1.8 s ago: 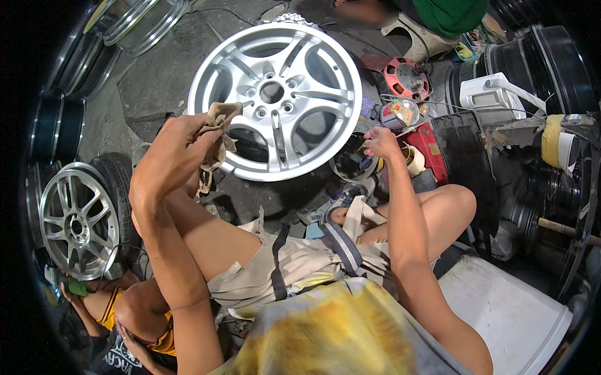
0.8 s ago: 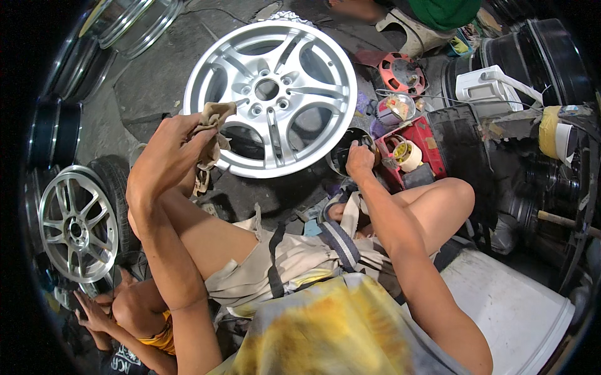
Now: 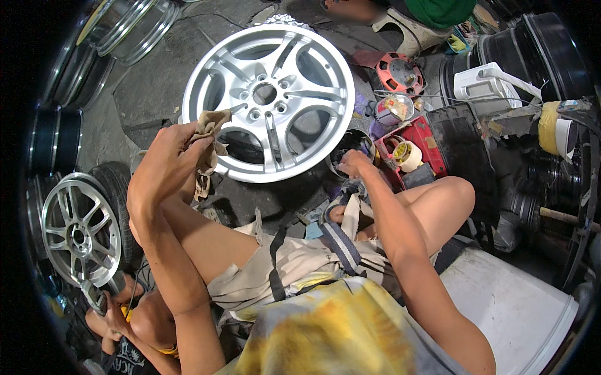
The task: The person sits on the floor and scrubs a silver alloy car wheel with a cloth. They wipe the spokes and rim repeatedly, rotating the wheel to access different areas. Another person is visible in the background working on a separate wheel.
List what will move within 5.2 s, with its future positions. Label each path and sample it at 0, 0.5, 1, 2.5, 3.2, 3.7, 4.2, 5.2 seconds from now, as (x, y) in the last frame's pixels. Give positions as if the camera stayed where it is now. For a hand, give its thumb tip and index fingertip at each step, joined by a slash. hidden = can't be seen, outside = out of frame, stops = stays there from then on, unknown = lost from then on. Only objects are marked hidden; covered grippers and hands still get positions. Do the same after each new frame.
beige cloth rag: (209, 131) (211, 132) (210, 132) (135, 104) (143, 104) (249, 118) (344, 191) (334, 198)
left hand: (207, 139)/(203, 141) (209, 139)/(206, 141) (207, 139)/(204, 142) (128, 100)/(135, 97) (136, 100)/(141, 97) (266, 135)/(270, 119) (358, 180)/(349, 168) (343, 172)/(337, 173)
right hand: (341, 165)/(345, 165) (338, 179)/(344, 178) (362, 158)/(362, 156) (362, 145)/(362, 144) (364, 145)/(363, 143) (364, 148)/(365, 145) (360, 147)/(360, 143) (361, 154)/(363, 154)

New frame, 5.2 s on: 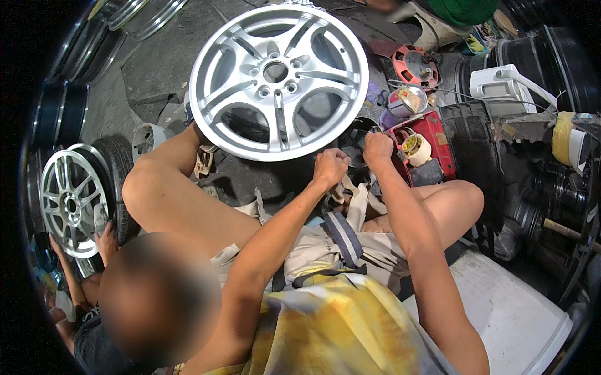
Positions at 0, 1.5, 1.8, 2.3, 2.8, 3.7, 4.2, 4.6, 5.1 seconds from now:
beige cloth rag: (338, 186) (350, 180) (350, 180) (347, 172) (351, 165) (213, 100) (192, 94) stops
small dark sandpaper piece: hidden (357, 149) (360, 153) (364, 169) (352, 179) (284, 140) (229, 130) (223, 135) (221, 130)
left hand: (350, 160)/(343, 160) (362, 163)/(357, 170) (363, 164)/(359, 170) (340, 162)/(351, 164) (344, 146)/(342, 155) (220, 88)/(230, 97) (181, 91)/(193, 98) stops
right hand: (370, 144)/(371, 144) (358, 151)/(366, 152) (359, 155)/(368, 153) (367, 161)/(374, 156) (349, 163)/(346, 162) (284, 144)/(284, 142) (232, 131)/(234, 130) (227, 137)/(227, 135) (227, 132)/(225, 131)

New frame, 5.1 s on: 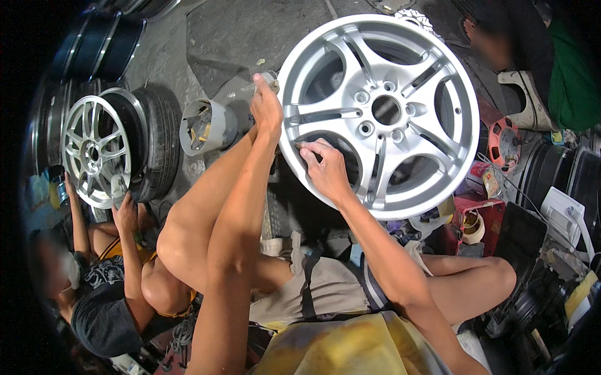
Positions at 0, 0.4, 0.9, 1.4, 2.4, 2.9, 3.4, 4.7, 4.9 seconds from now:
beige cloth rag: (269, 81) (266, 82) (264, 83) (265, 84) (266, 82) (265, 86) hidden (325, 218) hidden
small dark sandpaper piece: (299, 146) (299, 151) (297, 150) (298, 156) (297, 150) (298, 159) (339, 164) (415, 200) (422, 203)
left hand: (255, 75)/(269, 88) (250, 77)/(274, 89) (249, 75)/(269, 88) (248, 78)/(266, 89) (250, 75)/(273, 90) (249, 77)/(272, 86) (292, 101)/(291, 96) (334, 224)/(319, 213) (336, 230)/(326, 221)
right hand: (306, 153)/(303, 148) (307, 159)/(304, 152) (305, 158)/(300, 152) (311, 173)/(302, 158) (307, 163)/(299, 153) (308, 170)/(299, 158) (354, 183)/(346, 171) (412, 194)/(417, 194) (418, 199)/(422, 201)

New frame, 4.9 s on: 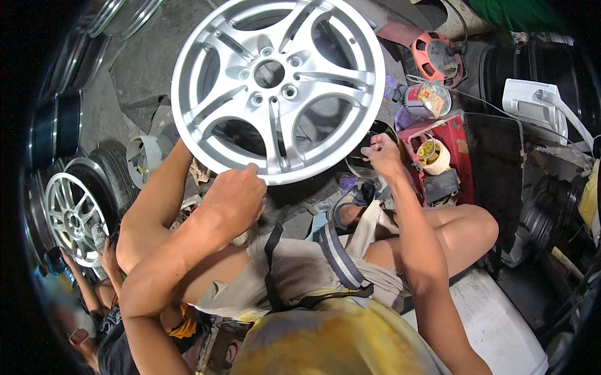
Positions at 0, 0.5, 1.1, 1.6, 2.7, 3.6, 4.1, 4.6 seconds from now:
beige cloth rag: hidden hidden hidden hidden (384, 171) (376, 166) (320, 172) (260, 159)
small dark sandpaper piece: (368, 150) (379, 144) (376, 148) (374, 154) (393, 149) (395, 152) (401, 140) (398, 134)
left hand: (259, 204)/(248, 199) (264, 205)/(263, 191) (261, 208)/(265, 199) (268, 210)/(270, 204) (393, 160)/(373, 144) (397, 155)/(383, 153) (331, 186)/(331, 174) (251, 168)/(253, 160)
right hand: (362, 147)/(368, 147) (383, 152)/(385, 149) (377, 144)/(381, 138) (380, 153)/(383, 149) (403, 155)/(397, 142) (399, 142)/(398, 139) (397, 141)/(400, 143) (398, 141)/(405, 135)

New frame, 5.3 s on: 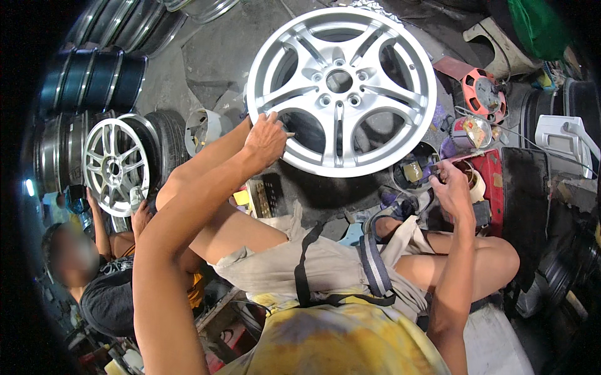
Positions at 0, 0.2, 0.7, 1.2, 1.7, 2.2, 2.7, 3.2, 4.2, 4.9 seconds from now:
beige cloth rag: (286, 136) (292, 149) (312, 196) (237, 94) hidden hidden hidden hidden hidden hidden
small dark sandpaper piece: (436, 171) (433, 181) (322, 199) (285, 146) (281, 132) stops
left hand: (280, 141)/(273, 139) (274, 138)/(268, 137) (312, 185)/(323, 198) (236, 83)/(232, 94) (264, 58)/(261, 71) (262, 59)/(255, 71) (262, 58)/(258, 72) stops
right hand: (434, 178)/(439, 167) (432, 188)/(437, 178) (324, 211)/(316, 195) (291, 150)/(293, 145) (284, 135)/(285, 131) (283, 136)/(282, 135) (283, 137)/(282, 135) (285, 138)/(278, 132) (282, 134)/(282, 133) (289, 138)/(278, 131)

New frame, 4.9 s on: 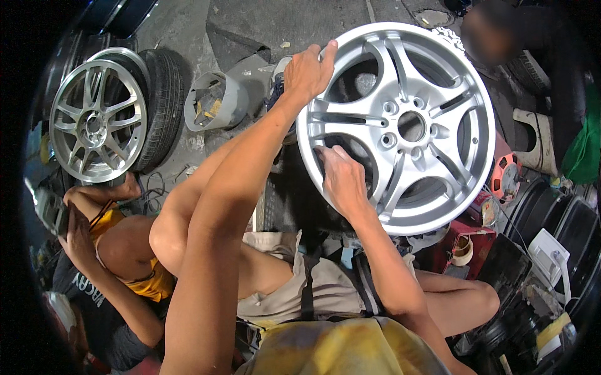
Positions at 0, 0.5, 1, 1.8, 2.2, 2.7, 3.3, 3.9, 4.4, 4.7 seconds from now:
beige cloth rag: hidden hidden hidden hidden hidden hidden hidden (332, 152) (320, 153) (323, 152)
small dark sandpaper piece: (320, 150) (322, 149) (320, 141) (318, 141) (320, 149) (317, 144) (317, 150) (394, 192) (395, 239) (392, 243)
left hand: (336, 44)/(319, 56) (335, 43)/(319, 57) (335, 42)/(318, 55) (332, 40)/(312, 48) (331, 42)/(312, 51) (332, 40)/(314, 54) (332, 40)/(315, 54) (318, 152)/(325, 144) (311, 156)/(308, 148) (312, 151)/(310, 143)
right hand: (331, 161)/(321, 147) (328, 158)/(323, 150) (323, 147)/(321, 144) (321, 148)/(318, 148) (323, 155)/(319, 153) (324, 155)/(320, 147) (325, 157)/(320, 150) (390, 189)/(396, 186) (391, 236)/(396, 232) (387, 242)/(394, 237)

